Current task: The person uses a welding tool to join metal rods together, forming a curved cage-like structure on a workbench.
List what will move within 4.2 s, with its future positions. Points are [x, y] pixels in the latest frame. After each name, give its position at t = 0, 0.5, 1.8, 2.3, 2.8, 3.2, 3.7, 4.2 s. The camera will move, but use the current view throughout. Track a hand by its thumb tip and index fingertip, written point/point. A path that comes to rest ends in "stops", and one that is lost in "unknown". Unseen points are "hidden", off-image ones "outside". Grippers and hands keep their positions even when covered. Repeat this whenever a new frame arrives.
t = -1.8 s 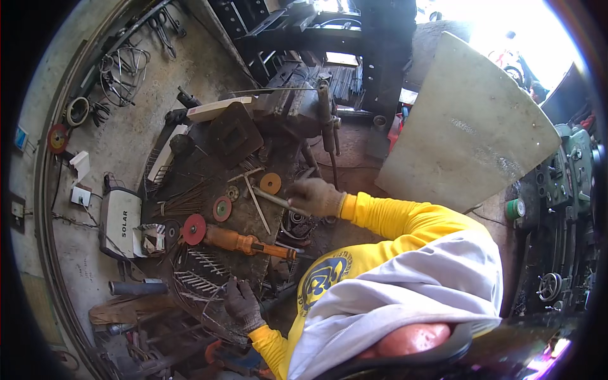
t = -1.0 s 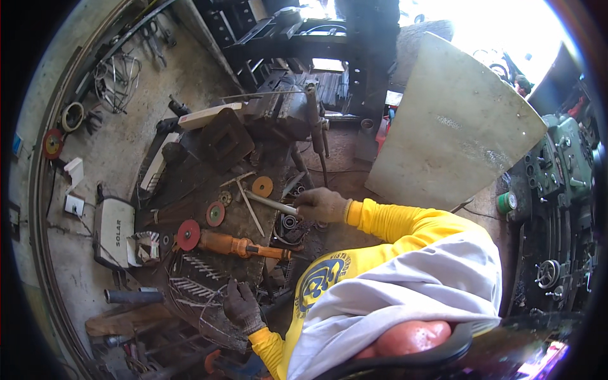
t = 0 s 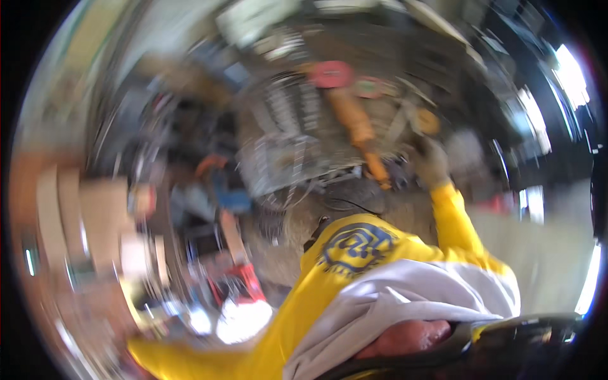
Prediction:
curved metal rod: hidden hidden hidden [315, 38] [303, 7] [347, 172] [365, 166] [342, 138]
left hand: [128, 266]/[121, 269] [126, 230]/[118, 227] [321, 66]/[318, 64] [319, 31]/[317, 37] [280, 13]/[287, 18] [323, 175]/[321, 177] [320, 192]/[322, 182] [281, 156]/[289, 147]
right hand: [407, 147]/[410, 140] [407, 155]/[413, 145] [386, 130]/[390, 122] [387, 131]/[390, 123] [383, 125]/[388, 118] [381, 179]/[379, 149] [405, 177]/[397, 175] [379, 170]/[373, 163]

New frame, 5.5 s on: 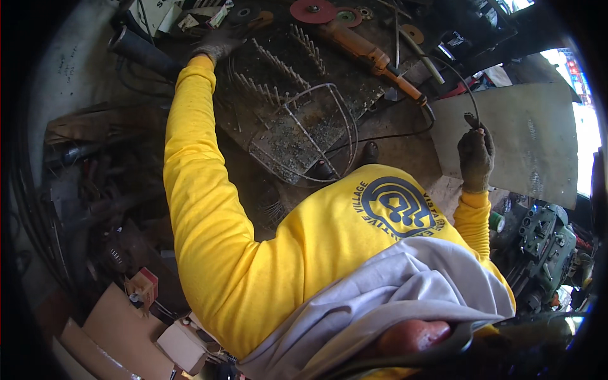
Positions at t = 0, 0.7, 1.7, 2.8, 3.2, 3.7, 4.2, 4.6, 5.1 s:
curved metal rod: [453, 70] [454, 68] [433, 53] [425, 60] [325, 82] [260, 107] [294, 88] [287, 98] [285, 107]
left hand: [242, 40]/[243, 24] [215, 36]/[213, 29] [218, 40]/[218, 38] [271, 41]/[269, 30] [277, 150]/[275, 134] [241, 164]/[232, 163] [266, 160]/[259, 152] [262, 159]/[256, 152] [258, 168]/[251, 160]
right hand: [481, 127]/[468, 115] [472, 111]/[459, 100] [468, 117]/[454, 107] [467, 115]/[454, 109] [394, 85]/[376, 88] [315, 105]/[308, 88] [365, 88]/[357, 71] [350, 87]/[346, 77] [345, 90]/[343, 84]

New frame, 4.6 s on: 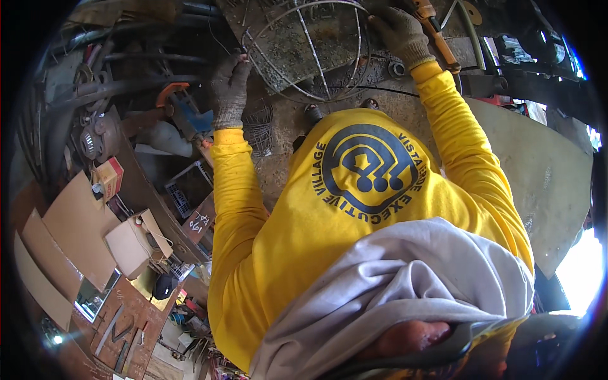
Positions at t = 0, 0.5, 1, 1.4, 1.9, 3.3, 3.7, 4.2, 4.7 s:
curved metal rod: [296, 8] [290, 16] [302, 11] [297, 10] [295, 9] [313, 12] [307, 15] [297, 13] [293, 14]
left hand: [247, 64]/[244, 57] [239, 73]/[236, 63] [247, 60]/[243, 58] [242, 61]/[238, 58] [245, 58]/[236, 54] [268, 34]/[261, 21] [247, 36]/[240, 24] [246, 61]/[237, 56] [235, 59]/[226, 52]
right hand: [375, 21]/[375, 11] [367, 21]/[368, 15] [379, 32]/[377, 14] [366, 25]/[368, 14] [365, 26]/[368, 17] stops

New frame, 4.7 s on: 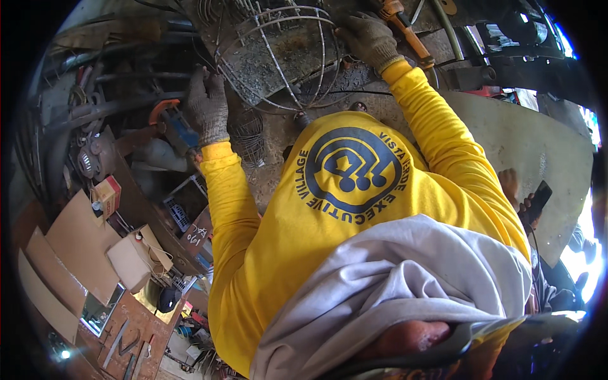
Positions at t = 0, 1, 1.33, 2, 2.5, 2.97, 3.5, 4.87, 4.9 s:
curved metal rod: [268, 24] [289, 20] [291, 19] [283, 21] [286, 22] [287, 22] [294, 27] stops
left hand: [217, 73]/[208, 67] [240, 43]/[235, 33] [236, 46]/[232, 35] [235, 45]/[232, 35] [239, 45]/[233, 36] [241, 48]/[234, 37] [243, 52]/[239, 40] [233, 55]/[228, 45] [233, 55]/[228, 45]
right hand: [339, 32]/[342, 21] [346, 32]/[343, 21] [351, 28]/[343, 20] [337, 30]/[340, 19] [340, 30]/[341, 21] [343, 32]/[346, 22] [349, 36]/[352, 27] [386, 62]/[388, 46] [384, 62]/[386, 46]

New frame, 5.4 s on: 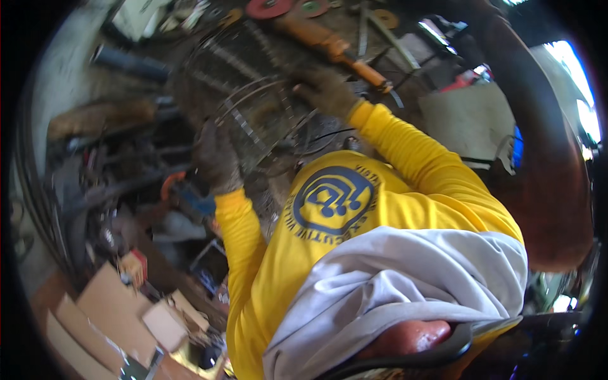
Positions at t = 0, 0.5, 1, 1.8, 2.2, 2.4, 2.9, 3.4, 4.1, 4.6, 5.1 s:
left hand: [222, 125]/[214, 117] [222, 123]/[214, 118] [203, 127]/[196, 120] [207, 135]/[201, 127] [210, 132]/[204, 124] [209, 131]/[203, 123] [216, 128]/[208, 120] [222, 130]/[215, 120] stops
right hand: [299, 89]/[295, 75] [296, 83]/[295, 74] [292, 95]/[287, 77] [444, 251]/[403, 222] [464, 261]/[422, 235] [461, 254]/[411, 220] [304, 94]/[299, 88] [300, 84]/[297, 77] stops

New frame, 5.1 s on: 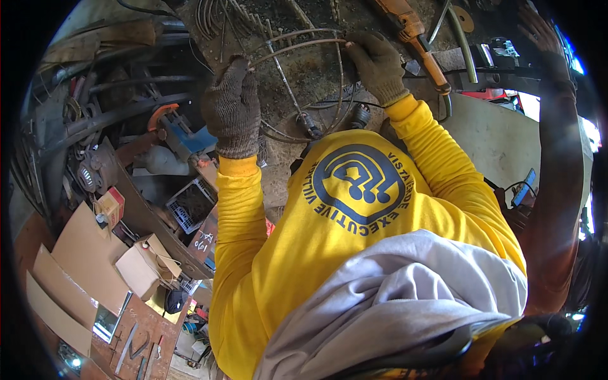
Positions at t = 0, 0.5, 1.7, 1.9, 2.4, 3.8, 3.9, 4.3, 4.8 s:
curved metal rod: [296, 46] [308, 53] [304, 45] [303, 43] [297, 39] [295, 32] [293, 33] hidden hidden
left hand: [246, 73]/[242, 60] [256, 79]/[250, 65] [252, 74]/[248, 60] [247, 71]/[244, 57] [247, 66]/[241, 54] [249, 60]/[244, 48] [249, 61]/[243, 49] [244, 57]/[238, 43] [226, 52]/[216, 41]
right hand: [350, 46]/[349, 37] [361, 52]/[360, 44] [402, 69]/[401, 64] [399, 90]/[395, 93] [391, 103]/[386, 93] [345, 39]/[344, 27] [348, 39]/[347, 26] [355, 33]/[351, 21] [348, 29]/[347, 17]

